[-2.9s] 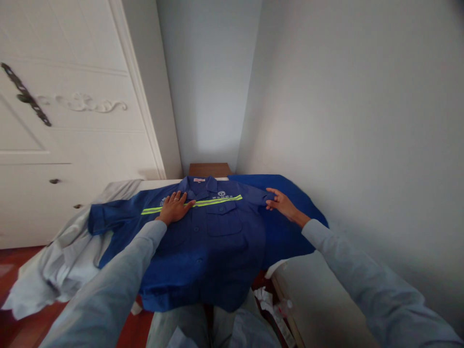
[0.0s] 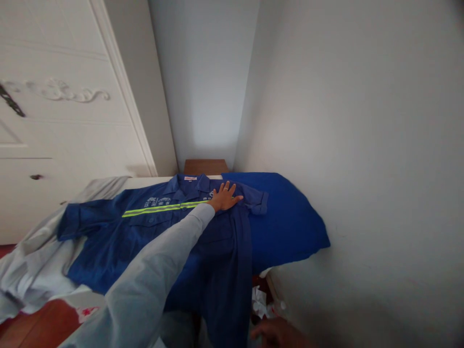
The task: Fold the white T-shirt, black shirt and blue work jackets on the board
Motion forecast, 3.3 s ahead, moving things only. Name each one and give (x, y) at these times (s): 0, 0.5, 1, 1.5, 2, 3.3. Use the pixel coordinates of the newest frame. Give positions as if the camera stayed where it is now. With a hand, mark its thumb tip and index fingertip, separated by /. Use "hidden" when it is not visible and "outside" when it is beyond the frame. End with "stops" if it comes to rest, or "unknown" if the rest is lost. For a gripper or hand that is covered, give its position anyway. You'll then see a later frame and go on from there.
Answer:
blue work jacket with yellow stripe: hidden (170, 244) (172, 243) (173, 242) (174, 243) (188, 243)
left hand: (243, 196)/(235, 185) (219, 205)/(210, 193) (222, 212)/(211, 194) (222, 213)/(211, 194) unknown

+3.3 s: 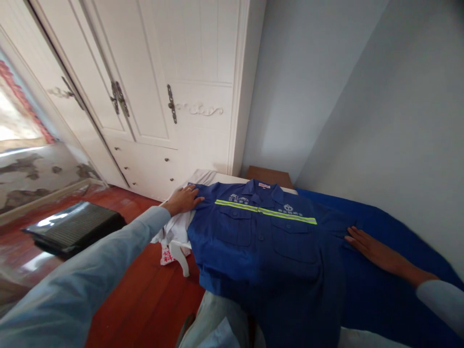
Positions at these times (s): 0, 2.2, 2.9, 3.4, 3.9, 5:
blue work jacket with yellow stripe: (259, 244) (257, 242) (251, 240) stops
left hand: (203, 199)/(201, 194) (218, 225)/(220, 207) (196, 211)/(198, 205) (209, 212)/(212, 206) (214, 227)/(218, 216) (212, 228)/(219, 221)
right hand: (349, 244)/(340, 237) (301, 209)/(302, 203) (225, 184)/(228, 181) (225, 184)/(227, 182) (225, 183)/(222, 179) (223, 195)/(223, 198)

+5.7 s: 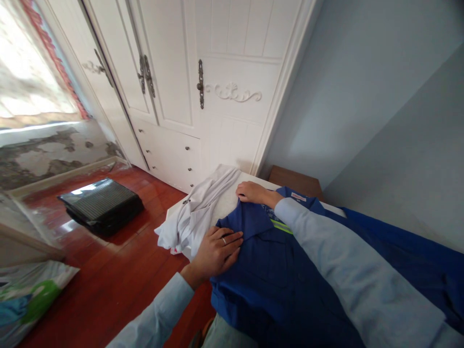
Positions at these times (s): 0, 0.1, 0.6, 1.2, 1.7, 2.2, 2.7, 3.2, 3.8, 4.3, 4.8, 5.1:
blue work jacket with yellow stripe: (281, 265) (281, 264) (279, 265) (282, 264) (284, 264) (283, 264) (283, 265) (282, 265) (285, 268) (296, 273) (289, 268) (292, 268)
left hand: (238, 249)/(246, 243) (238, 247)/(248, 242) (234, 211)/(231, 216) (228, 216)/(227, 209) (237, 203)/(229, 216) (238, 203)/(232, 209) (237, 210)/(233, 213) (231, 205)/(230, 211) (250, 232)/(250, 214) (281, 221)/(276, 209) (345, 251)/(332, 228) (345, 253)/(335, 232)
right hand: (240, 196)/(240, 199) (237, 195)/(237, 196) (250, 189)/(245, 187) (242, 189)/(244, 185) (239, 189)/(243, 186) (240, 187)/(243, 185) (240, 188)/(243, 185) (242, 187)/(245, 184) (245, 186)/(246, 181) (370, 240)/(369, 222) (407, 259)/(424, 261) (412, 265)/(436, 278)

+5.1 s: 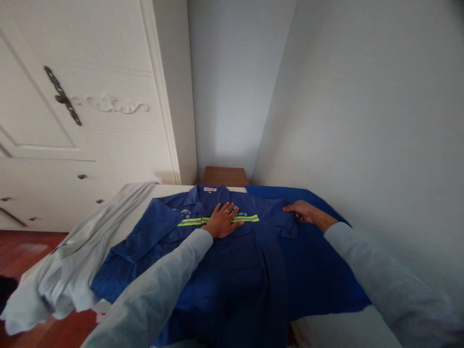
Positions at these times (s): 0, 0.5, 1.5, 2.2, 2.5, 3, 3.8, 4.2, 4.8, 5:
left hand: (243, 222)/(240, 209) (242, 219)/(239, 208) (232, 222)/(236, 208) (241, 212)/(239, 203) (240, 215)/(239, 201) (241, 221)/(241, 207) (242, 222)/(242, 212) (242, 223)/(242, 212) (241, 222)/(242, 212) (243, 228)/(242, 212)
right hand: (281, 210)/(290, 212) (284, 199)/(284, 203) (237, 241)/(236, 226) (246, 197)/(244, 185) (237, 197)/(236, 194) (241, 191)/(246, 197) (268, 233)/(253, 213) (275, 227)/(267, 223) (271, 239)/(264, 238) (273, 242)/(268, 244)

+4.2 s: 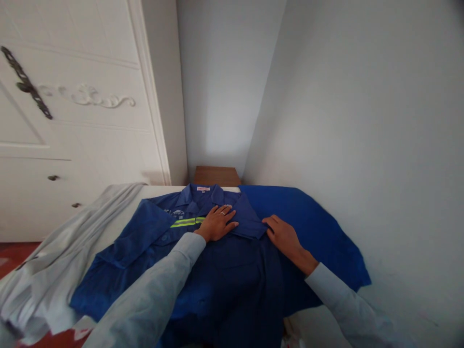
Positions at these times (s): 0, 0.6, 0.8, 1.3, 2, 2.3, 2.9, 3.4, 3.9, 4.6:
blue work jacket with yellow stripe: (192, 261) (192, 262) (192, 261) (195, 264) (195, 264) (195, 264) (197, 281) (196, 254) stops
left hand: (237, 223)/(236, 212) (236, 222)/(236, 212) (238, 228)/(236, 212) (239, 230)/(236, 213) (239, 228)/(236, 212) (227, 222)/(225, 212) (181, 257)/(180, 233) (181, 233)/(180, 216) stops
right hand: (269, 226)/(261, 222) (266, 237)/(259, 237) (268, 240)/(263, 242) (235, 212)/(230, 203) (244, 193)/(245, 195) (244, 192)/(245, 195) (211, 258)/(206, 241) (208, 225)/(208, 212) (173, 250)/(180, 226) (210, 340)/(201, 287)

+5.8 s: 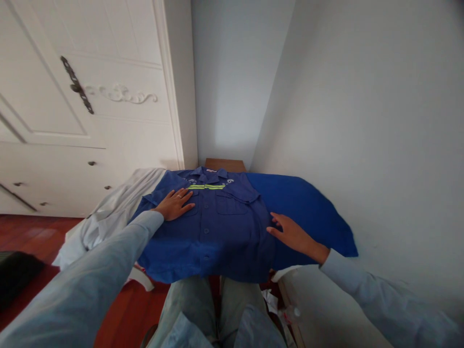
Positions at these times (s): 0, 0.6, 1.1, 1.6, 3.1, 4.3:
left hand: (192, 204)/(193, 193) (224, 214)/(222, 200) unknown
right hand: (268, 227)/(267, 213) (263, 231)/(276, 231) (265, 246)/(274, 246) (282, 266)/(275, 258) (277, 234)/(273, 234) (274, 244)/(277, 246)

